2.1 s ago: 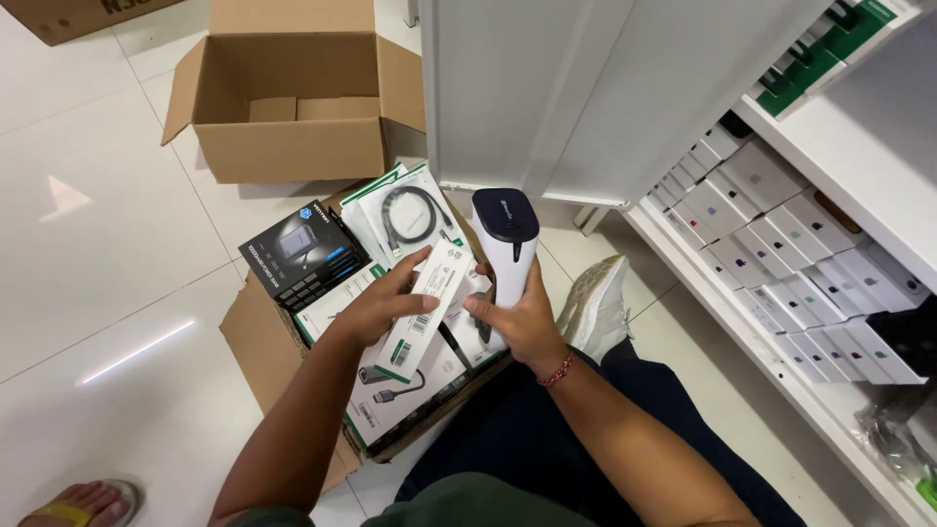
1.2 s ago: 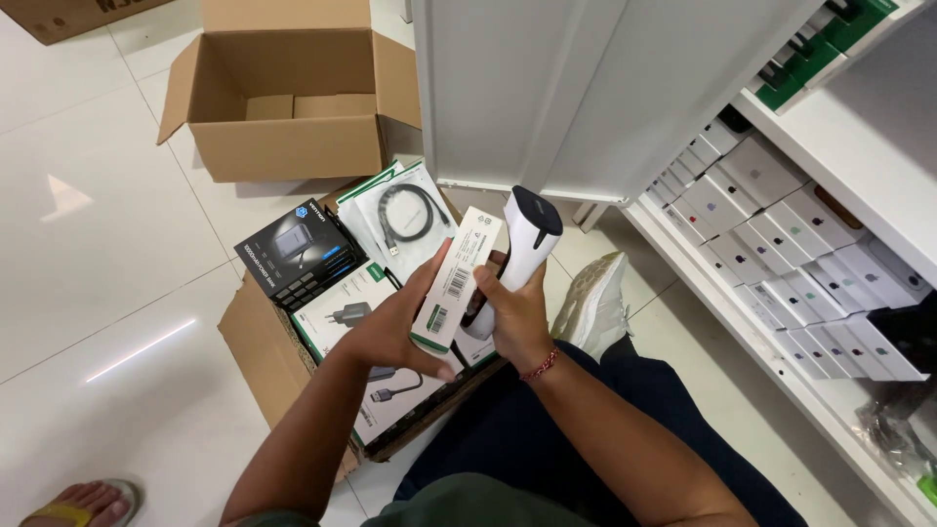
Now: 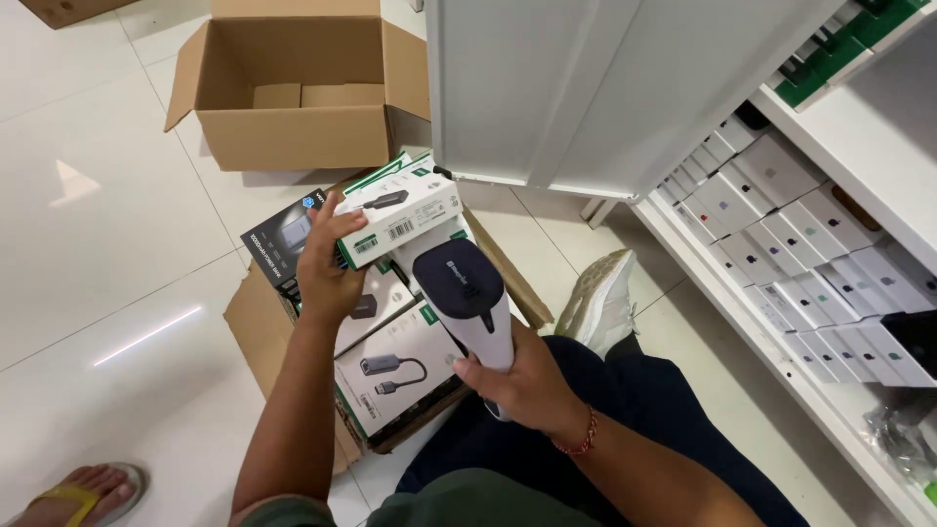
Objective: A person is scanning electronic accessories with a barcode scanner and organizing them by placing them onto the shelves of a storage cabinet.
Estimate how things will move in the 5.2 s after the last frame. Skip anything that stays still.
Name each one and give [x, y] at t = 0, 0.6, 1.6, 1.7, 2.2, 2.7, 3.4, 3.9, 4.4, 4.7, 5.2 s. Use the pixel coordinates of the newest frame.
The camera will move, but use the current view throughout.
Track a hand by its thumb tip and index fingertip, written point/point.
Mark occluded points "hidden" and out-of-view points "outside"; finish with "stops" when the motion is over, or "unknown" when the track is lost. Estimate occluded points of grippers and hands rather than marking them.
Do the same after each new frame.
handheld barcode scanner: [471, 310] [474, 318] [396, 332] [397, 331] [422, 339] stops
white and green charger box: [397, 214] [392, 205] [387, 203] [389, 204] [414, 202] [485, 233] [635, 231] [683, 235] outside outside outside
left hand: [384, 251]/[363, 227] [373, 240]/[354, 215] [379, 244]/[347, 214] [381, 244]/[349, 213] [401, 242]/[373, 214] [459, 267]/[435, 227] [573, 263]/[558, 190] [612, 253]/[632, 221] [595, 283]/[594, 218] [583, 295]/[586, 232] [585, 294]/[586, 234]
right hand: [459, 362]/[470, 348] [457, 378]/[468, 377] [421, 357]/[408, 319] [419, 356]/[404, 315] [442, 362]/[435, 296] [536, 259]/[590, 184] [645, 259]/[663, 245] [675, 271]/[694, 266] outside outside outside

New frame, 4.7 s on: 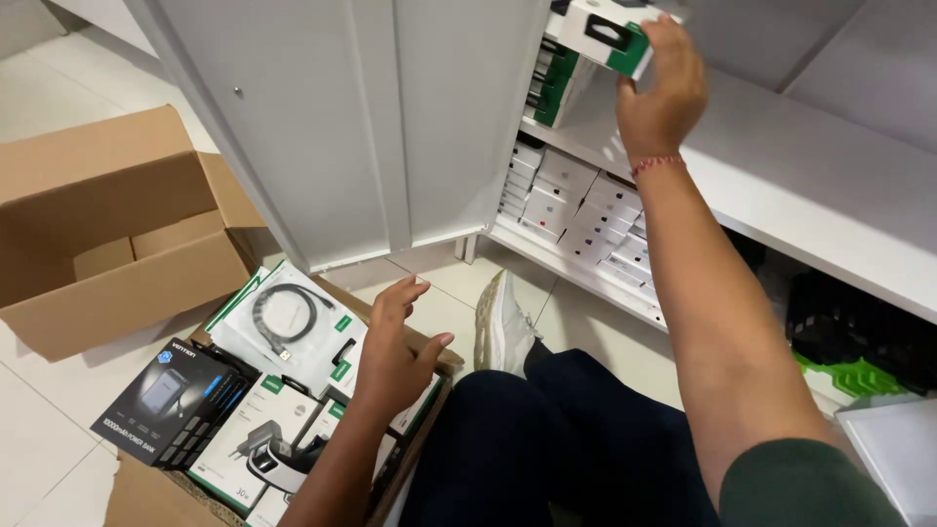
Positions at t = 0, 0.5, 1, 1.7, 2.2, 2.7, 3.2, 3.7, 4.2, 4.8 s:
handheld barcode scanner: [281, 468] [281, 468] [281, 468] [281, 468] [281, 468] [281, 468] [279, 462] [359, 420] [378, 422] [371, 447]
white and green charger box: [615, 26] [604, 4] outside [587, 5] [587, 5] hidden hidden hidden hidden hidden
white and green charger box: [255, 439] [255, 439] [255, 439] [255, 439] [255, 439] [255, 439] [255, 439] [247, 445] [219, 463] [223, 464]
left hand: [448, 340]/[426, 286] [449, 339]/[428, 287] [462, 338]/[441, 285] [454, 343]/[432, 292] [391, 361]/[361, 317] [266, 412]/[233, 379] [259, 447]/[226, 417] [290, 458]/[241, 406] [259, 453]/[214, 412] [265, 454]/[218, 406]
right hand: [626, 55]/[648, 25] [611, 60]/[607, 13] [594, 58]/[594, 3] [591, 95]/[613, 12] [450, 300]/[449, 272] [347, 470]/[325, 421] [353, 459]/[340, 414] [412, 426]/[417, 372] [421, 422]/[424, 370] [421, 441]/[419, 386]

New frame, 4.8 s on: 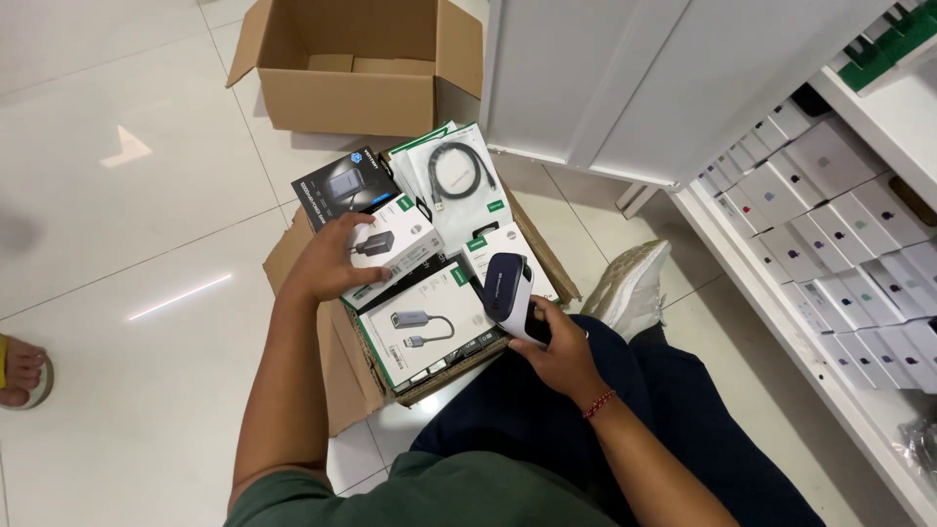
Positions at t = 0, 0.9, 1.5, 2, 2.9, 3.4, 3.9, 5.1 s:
handheld barcode scanner: [512, 299] [521, 262] [545, 233] [507, 265] [476, 311] [434, 309] [415, 301] [491, 310]
white and green charger box: [385, 247] [412, 290] [453, 262] [425, 228] [409, 210] [393, 206] [374, 203] [666, 234]
left hand: [389, 276]/[371, 220] [399, 297]/[419, 264] [398, 315]/[434, 257] [407, 255]/[395, 228] [389, 230]/[378, 212] [379, 228]/[364, 212] [368, 229]/[350, 214] [584, 248]/[584, 204]
right hand: [510, 341]/[531, 296] [498, 308]/[523, 257] [497, 293]/[517, 244] [492, 313]/[510, 295] [466, 362]/[480, 358] [442, 346]/[454, 307] [417, 333]/[428, 288] [647, 276]/[707, 217]

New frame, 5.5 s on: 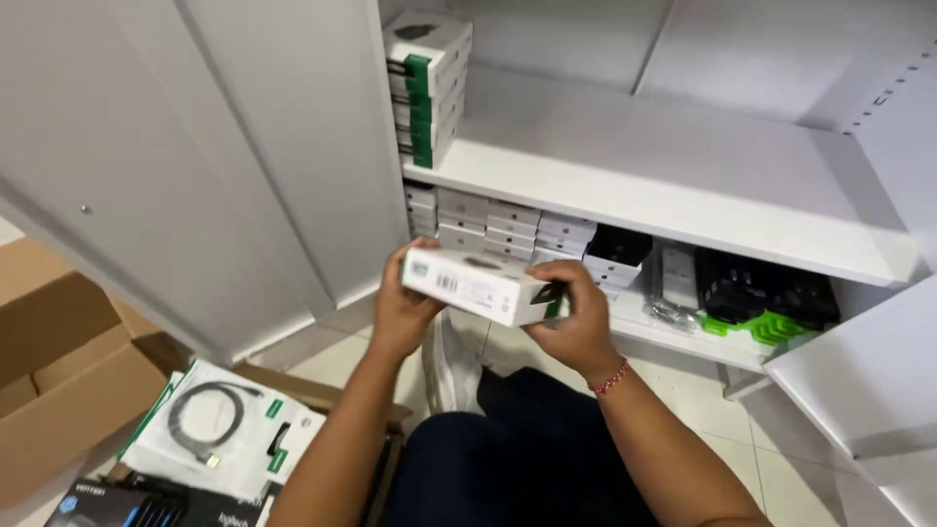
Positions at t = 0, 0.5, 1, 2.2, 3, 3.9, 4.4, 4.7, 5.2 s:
handheld barcode scanner: hidden hidden hidden hidden outside [372, 428] [364, 434] [371, 416] [347, 423]
white and green charger box: [480, 285] [479, 49] [428, 19] [427, 13] hidden hidden hidden hidden hidden
white and green charger box: [327, 452] [327, 452] [327, 452] [327, 452] [327, 452] [322, 460] [325, 451] [311, 443] [307, 449]
left hand: [455, 296]/[426, 245] [470, 154]/[442, 119] [465, 167]/[434, 131] [448, 190]/[429, 167] outside [320, 466]/[265, 480] [319, 457]/[270, 457] [285, 444]/[239, 432] [252, 436]/[248, 414]
right hand: [506, 309]/[533, 272] [494, 77]/[485, 53] [459, 68]/[426, 22] [432, 11]/outside outside [373, 450]/[391, 406] [359, 459]/[374, 428] [364, 449]/[372, 414] [334, 487]/[338, 404]

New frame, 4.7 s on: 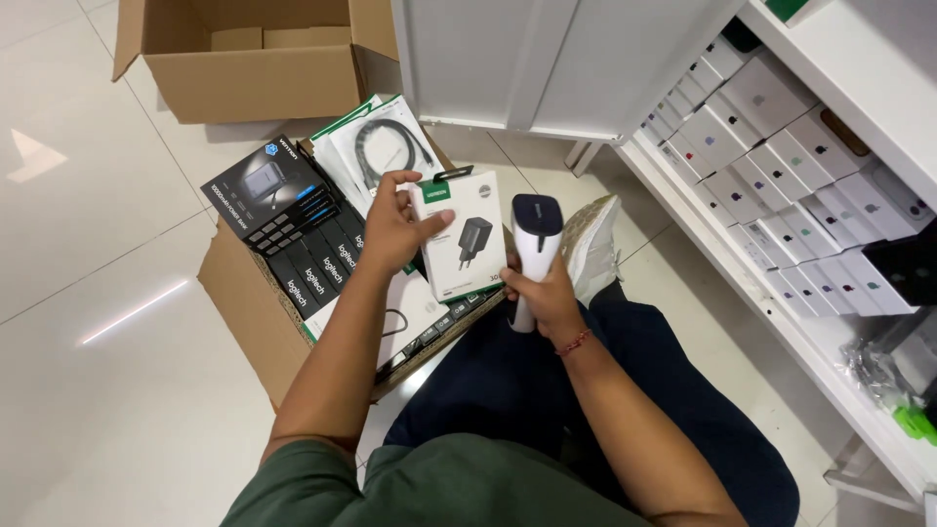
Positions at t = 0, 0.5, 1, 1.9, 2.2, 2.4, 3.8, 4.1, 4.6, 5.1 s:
handheld barcode scanner: [534, 249] [542, 241] [556, 248] [498, 326] [502, 300] [479, 259] hidden [521, 245] stops
white and green charger box: [463, 234] [459, 236] [449, 257] [405, 220] [401, 219] [392, 217] [546, 282] [625, 331] [779, 291] [829, 256]
left hand: [446, 220]/[415, 184] [429, 194]/[431, 173] [430, 191]/[449, 205] [406, 151]/[422, 192] [396, 152]/[414, 186] [381, 153]/[405, 188] [568, 244]/[571, 238] [645, 290]/[666, 296] [685, 347]/[750, 244] [734, 242]/[775, 233]
right hand: [501, 271]/[522, 248] [484, 284]/[523, 218] [517, 280]/[540, 255] [493, 383]/[494, 344] [486, 357]/[497, 312] [469, 300]/[487, 261] [603, 277]/[652, 192] [668, 328]/[691, 270] [751, 319]/[798, 298] [824, 323]/[870, 298]

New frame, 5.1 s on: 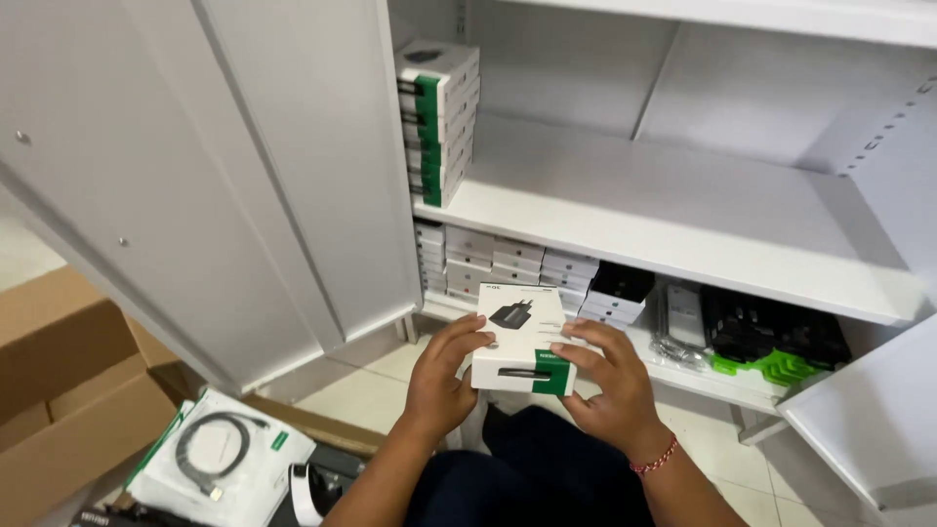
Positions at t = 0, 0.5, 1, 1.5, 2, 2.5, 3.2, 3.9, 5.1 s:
handheld barcode scanner: [310, 495] [310, 495] [310, 495] [310, 495] [310, 495] outside [295, 522] [324, 473] outside
white and green charger box: [521, 337] [505, 116] [455, 57] [438, 47] hidden hidden hidden hidden hidden
white USB adapter box: hidden hidden hidden hidden hidden outside outside [299, 520] [216, 513]
left hand: [482, 356]/[492, 339] [485, 272]/[445, 221] [469, 295]/[443, 249] [462, 298]/[443, 256] [374, 394]/[348, 355] outside outside outside/[298, 484] [239, 518]/[215, 509]
right hand: [562, 372]/[557, 347] [524, 160]/[532, 134] [479, 92]/[469, 55] [472, 93]/[437, 43] [451, 243]/[457, 197] outside/[339, 480] outside/[355, 490] [359, 491]/[374, 450] outside

